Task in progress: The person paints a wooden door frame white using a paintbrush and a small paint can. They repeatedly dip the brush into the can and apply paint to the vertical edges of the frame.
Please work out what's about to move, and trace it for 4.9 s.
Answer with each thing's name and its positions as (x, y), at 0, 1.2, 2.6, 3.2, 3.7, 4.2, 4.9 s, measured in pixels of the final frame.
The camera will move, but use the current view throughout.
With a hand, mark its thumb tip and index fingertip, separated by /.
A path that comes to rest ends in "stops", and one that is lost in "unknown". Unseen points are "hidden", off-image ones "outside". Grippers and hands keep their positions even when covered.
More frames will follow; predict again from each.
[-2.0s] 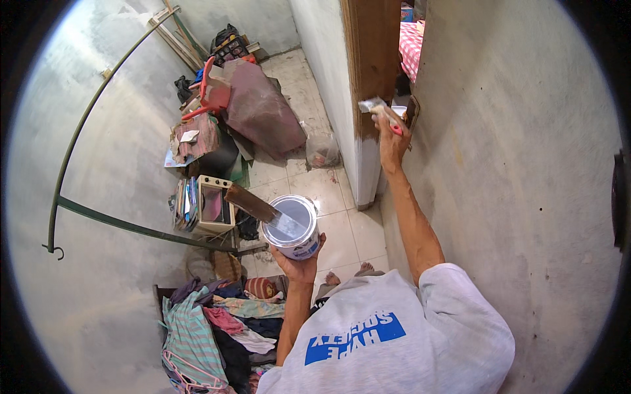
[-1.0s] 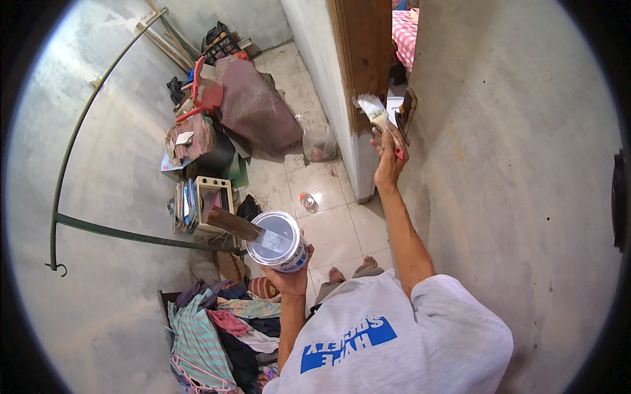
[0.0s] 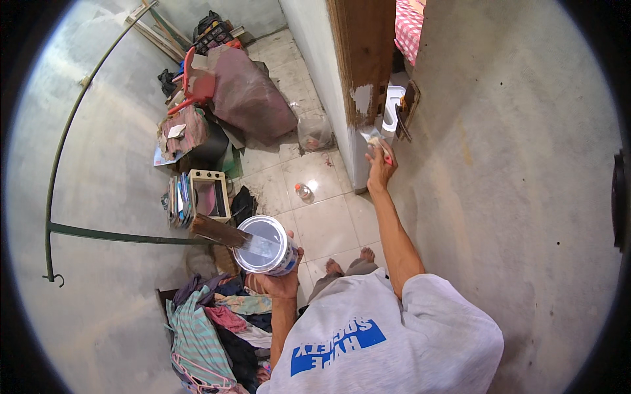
paintbrush with red-tipped handle: (376, 143) (363, 147) (375, 149) (368, 151) (372, 150) (369, 142) (378, 155)
right hand: (376, 144)/(379, 138) (361, 155)/(358, 148) (368, 154)/(370, 148) (366, 156)/(366, 151) (379, 151)/(379, 149) (376, 147)/(377, 144) (385, 161)/(384, 158)

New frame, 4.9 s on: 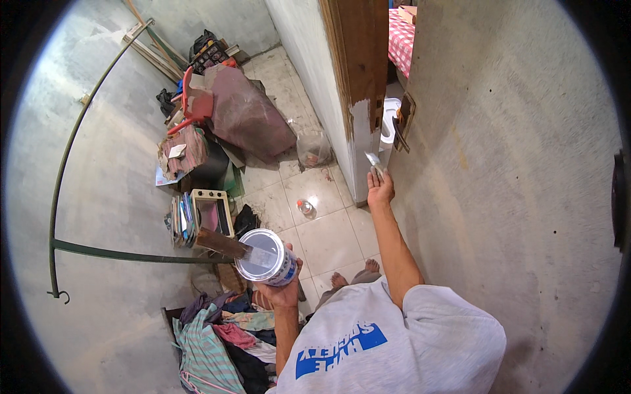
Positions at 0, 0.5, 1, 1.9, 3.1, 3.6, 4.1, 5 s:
paintbrush with red-tipped handle: (377, 165) (377, 156) (377, 136) (377, 128) (365, 142) (380, 150) (373, 148) (372, 137)
right hand: (384, 171)/(383, 168) (385, 158)/(381, 157) (387, 144)/(384, 139) (382, 139)/(384, 131) (360, 145)/(364, 136) (373, 151)/(374, 145) (370, 152)/(371, 146) (380, 154)/(380, 146)

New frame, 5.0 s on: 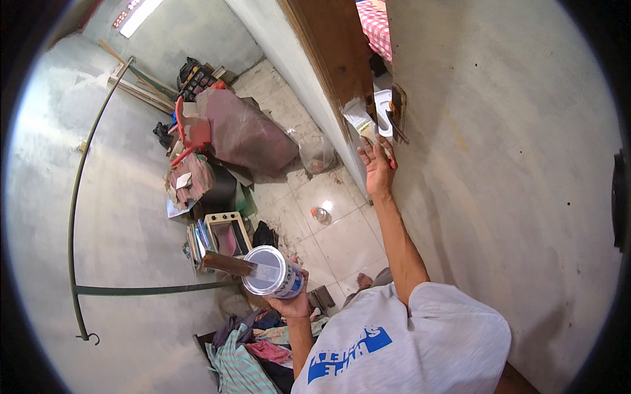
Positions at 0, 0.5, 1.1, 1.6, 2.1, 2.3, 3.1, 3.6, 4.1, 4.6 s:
small white paint can with stirring stick: (271, 273) (270, 275) (268, 271) (272, 271) (277, 267) (279, 264) (300, 251) (299, 248) (301, 245) (303, 241)
paintbrush with red-tipped handle: (367, 130) (369, 159) (384, 169) (384, 152) (371, 87) (372, 142) (272, 249) (282, 242) (288, 240) (300, 226)
left hand: (259, 292)/(269, 262) (256, 291)/(268, 263) (255, 286)/(267, 259) (259, 285)/(272, 258) (261, 284)/(273, 257) (263, 284)/(276, 254) (271, 272)/(287, 243) (270, 269)/(287, 242) (271, 266)/(290, 239) (271, 264)/(291, 235)
right hand: (378, 146)/(377, 138) (372, 160)/(372, 156) (385, 166)/(386, 165) (390, 156)/(389, 151) (384, 102)/(379, 95) (381, 144)/(383, 137) (265, 256)/(273, 242) (276, 241)/(286, 234) (280, 241)/(290, 233) (296, 217)/(305, 214)

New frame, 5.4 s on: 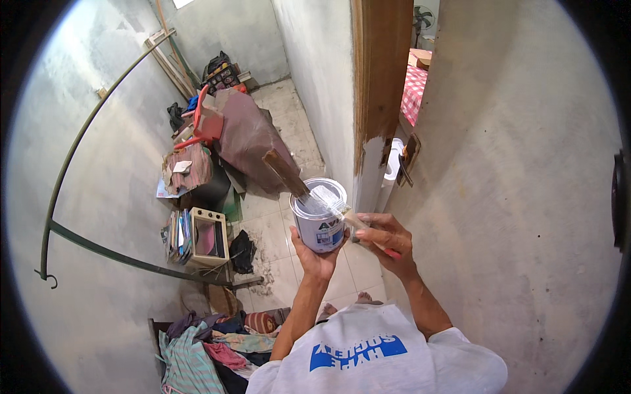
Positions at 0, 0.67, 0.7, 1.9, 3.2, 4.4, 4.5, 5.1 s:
small white paint can with stirring stick: (320, 215) (308, 221) (305, 222) (295, 233) (293, 234) (285, 244) (285, 244) (279, 252)
paintbrush with red-tipped handle: (347, 216) (387, 135) (386, 135) (395, 118) (381, 138) (382, 153) (388, 133) (374, 156)
left hand: (288, 228)/(315, 211) (282, 234)/(304, 216) (281, 236)/(302, 217) (274, 248)/(290, 230) (271, 248)/(287, 230) (267, 253)/(281, 238) (267, 252)/(282, 238) (261, 264)/(275, 248)
right hand: (364, 238)/(362, 230) (390, 153)/(383, 142) (390, 153)/(382, 142) (399, 137)/(392, 124) (383, 153)/(382, 144) (382, 161)/(382, 153) (387, 144)/(386, 134) (372, 164)/(371, 156)

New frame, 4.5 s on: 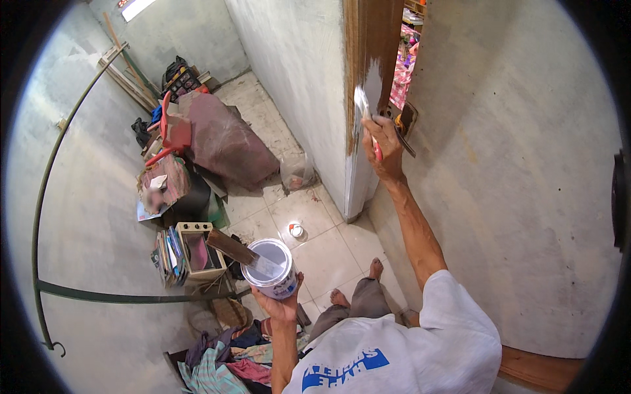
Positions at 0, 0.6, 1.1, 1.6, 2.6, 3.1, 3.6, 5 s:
small white paint can with stirring stick: (269, 268) (265, 278) (265, 283) (263, 284) (263, 279) (263, 276) (263, 274) (257, 272)
paintbrush with red-tipped handle: (367, 118) (355, 146) (351, 170) (350, 173) (349, 139) (368, 147) (365, 171) (352, 110)
left hand: (251, 282)/(265, 260) (248, 297)/(260, 272) (246, 299)/(261, 276) (245, 303)/(261, 278) unknown
right hand: (368, 133)/(365, 120) (353, 156)/(351, 147) (353, 177)/(350, 173) (351, 184)/(349, 178) (352, 158)/(349, 149) (366, 152)/(364, 145) (362, 174)/(362, 168) (345, 117)/(351, 106)

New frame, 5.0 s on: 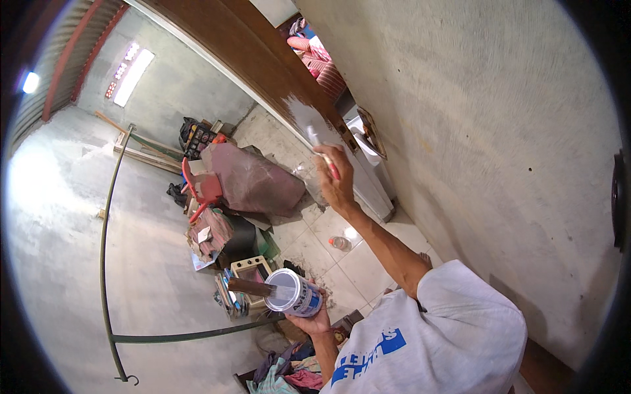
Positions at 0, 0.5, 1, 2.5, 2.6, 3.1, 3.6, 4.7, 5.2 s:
paintbrush with red-tipped handle: (322, 152) (344, 130) (349, 149) (346, 157) (336, 166) (354, 167) (360, 180) (342, 165) (348, 158)
right hand: (319, 159)/(320, 149) (352, 138)/(351, 132) (351, 150)/(349, 147) (343, 169)/(341, 160) (336, 176)/(332, 168) (352, 168)/(352, 163) (361, 184)/(361, 179) (345, 180)/(342, 172) (349, 158)/(348, 155)

